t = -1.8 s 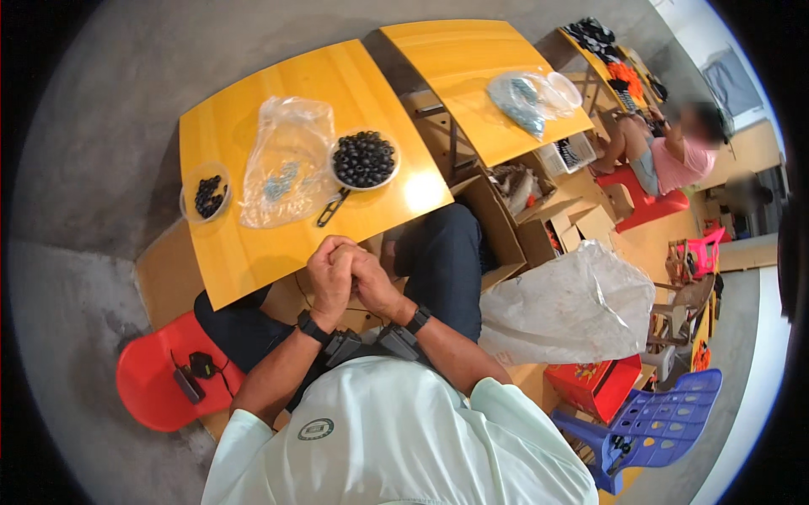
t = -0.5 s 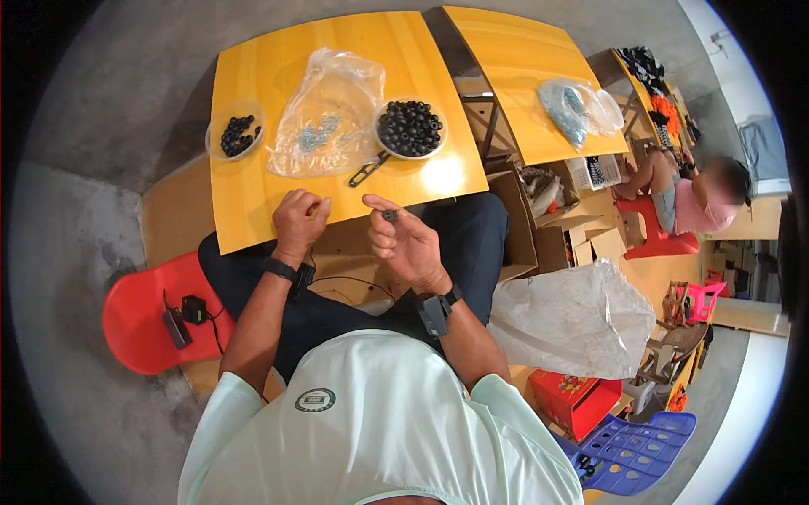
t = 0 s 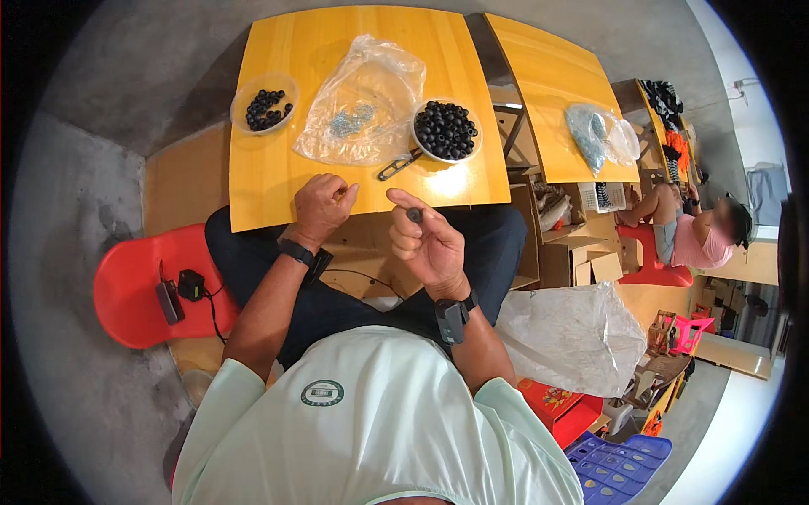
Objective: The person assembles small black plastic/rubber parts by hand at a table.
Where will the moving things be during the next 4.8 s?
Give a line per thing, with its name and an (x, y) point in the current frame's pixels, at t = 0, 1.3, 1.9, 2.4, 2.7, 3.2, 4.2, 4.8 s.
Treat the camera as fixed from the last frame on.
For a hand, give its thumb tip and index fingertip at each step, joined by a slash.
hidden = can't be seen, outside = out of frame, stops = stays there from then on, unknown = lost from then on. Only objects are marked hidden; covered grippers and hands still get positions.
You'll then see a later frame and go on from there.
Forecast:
black plastic cord-lock shell: (415, 215) (569, 241) hidden hidden hidden hidden hidden hidden
right hand: (431, 211)/(389, 193) (576, 241)/(565, 221) (531, 245)/(528, 225) (360, 483)/(375, 451) (455, 180)/(455, 173) (463, 141)/(467, 128) stops

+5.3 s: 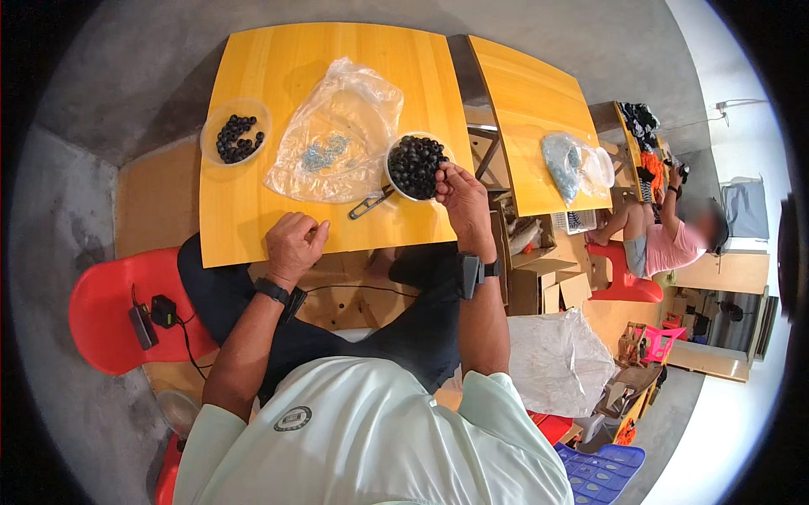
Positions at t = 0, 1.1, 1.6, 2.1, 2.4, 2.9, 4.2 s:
black plastic cord-lock shell: hidden hidden hidden hidden (400, 217) (374, 237) (369, 232)
right hand: (451, 166)/(441, 166) (429, 170)/(436, 167) (427, 175)/(430, 161) (425, 176)/(432, 173) (409, 211)/(400, 220) (383, 231)/(369, 237) (380, 227)/(358, 222)

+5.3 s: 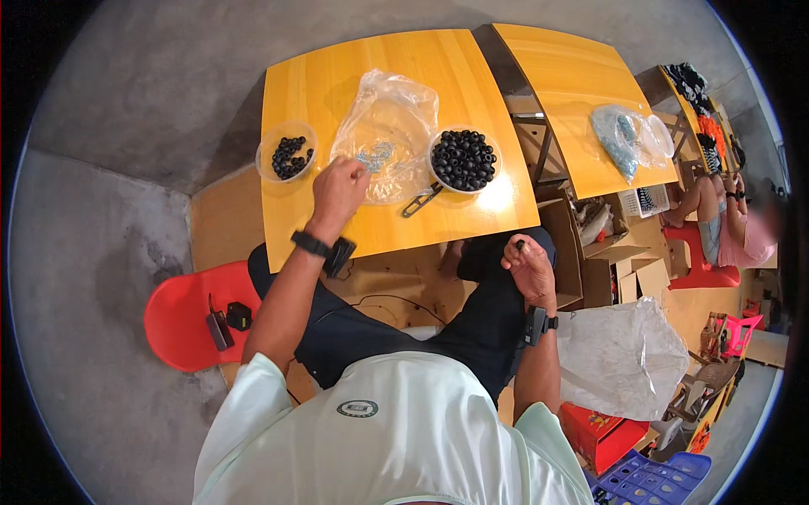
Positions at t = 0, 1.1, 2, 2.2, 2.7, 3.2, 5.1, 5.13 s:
black plastic cord-lock shell: (520, 245) (518, 240) (460, 252) (438, 262) (435, 278) stops
left hand: (366, 175)/(363, 172) (384, 143)/(383, 140) (438, 247)/(437, 243) (434, 260)/(435, 257) (428, 278)/(435, 273) (428, 287)/(437, 273) (415, 282)/(417, 271) (407, 272)/(407, 262)
right hand: (526, 245)/(512, 238) (527, 242)/(511, 237) (465, 257)/(450, 247) (444, 267)/(431, 258) (434, 280)/(421, 275) (434, 284)/(418, 279) (439, 284)/(427, 286) (442, 283)/(430, 284)

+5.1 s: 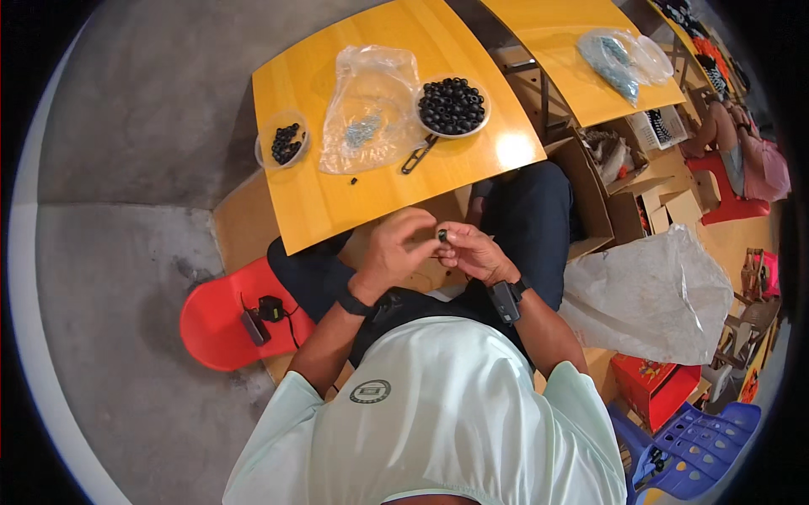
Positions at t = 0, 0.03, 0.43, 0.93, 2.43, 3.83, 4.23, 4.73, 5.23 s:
small black plastic plunger: (354, 181) (354, 181) (385, 195) (427, 216) (443, 224) hidden hidden hidden hidden
left hand: (424, 234)/(422, 222) (414, 226)/(411, 215) (350, 181)/(346, 177) (422, 220)/(422, 214) (440, 229)/(438, 223) (442, 234)/(441, 218) (438, 233)/(437, 220) (439, 233)/(436, 216) (442, 233)/(444, 215)
right hand: (449, 233)/(438, 237) (452, 231)/(441, 235) (458, 222)/(447, 227) (458, 224)/(444, 229) (452, 224)/(438, 228) (453, 221)/(433, 225) (450, 223)/(428, 225) (449, 224)/(427, 225) (456, 222)/(435, 225)

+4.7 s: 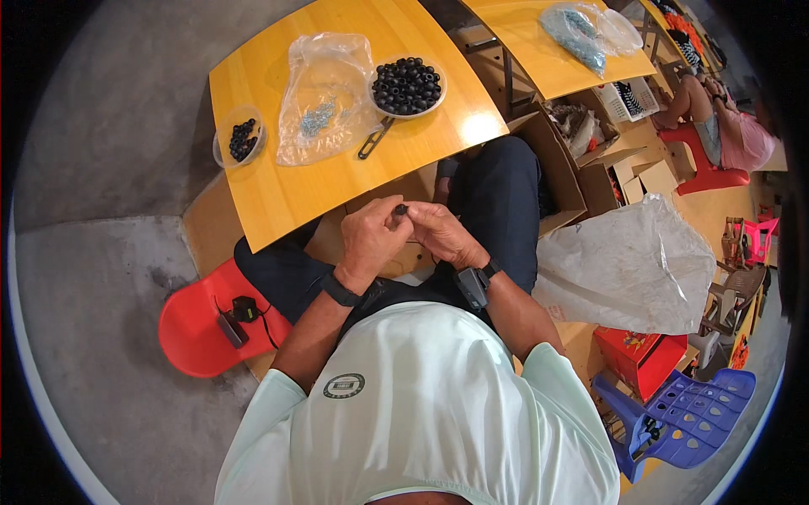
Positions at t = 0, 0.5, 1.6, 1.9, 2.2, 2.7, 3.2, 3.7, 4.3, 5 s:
black plastic cord-lock shell: (401, 210) (409, 208) (411, 210) (410, 210) (413, 210) hidden hidden hidden hidden (425, 179)
left hand: (404, 217)/(399, 200) (406, 217)/(407, 198) (409, 218)/(413, 200) (411, 222)/(412, 201) (414, 228)/(417, 201) (412, 202)/(409, 206) (398, 208)/(399, 215) (396, 205)/(398, 210) (392, 193)/(400, 197) (331, 177)/(327, 185)
right hand: (413, 207)/(391, 210) (420, 205)/(399, 210) (421, 207)/(402, 213) (422, 205)/(401, 207) (423, 205)/(405, 209) (402, 218)/(394, 225) (392, 224)/(385, 228) (390, 221)/(386, 228) (392, 213)/(385, 216) (436, 177)/(416, 177)

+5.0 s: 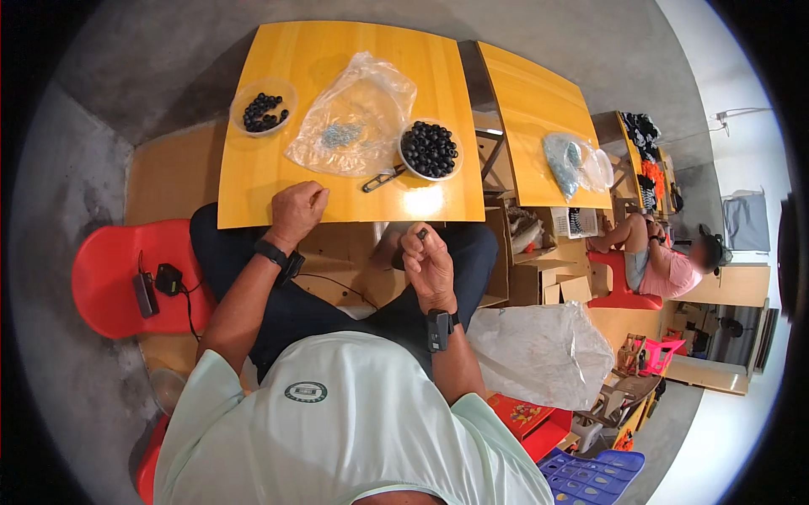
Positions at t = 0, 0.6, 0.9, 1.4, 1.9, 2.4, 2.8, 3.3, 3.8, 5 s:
black plastic cord-lock shell: (421, 234) (476, 235) (530, 251) hidden hidden hidden hidden hidden hidden hidden
black plastic cord-lock shell: hidden hidden hidden hidden hidden hidden (453, 155) (457, 175) (448, 150) hidden
right hand: (432, 236)/(413, 228) (483, 239)/(469, 230) (534, 254)/(530, 246) (511, 265)/(521, 261) (445, 159)/(446, 149) (428, 155)/(428, 141) (450, 156)/(450, 159) (467, 175)/(453, 172) (446, 152)/(446, 152) (424, 131)/(422, 130)

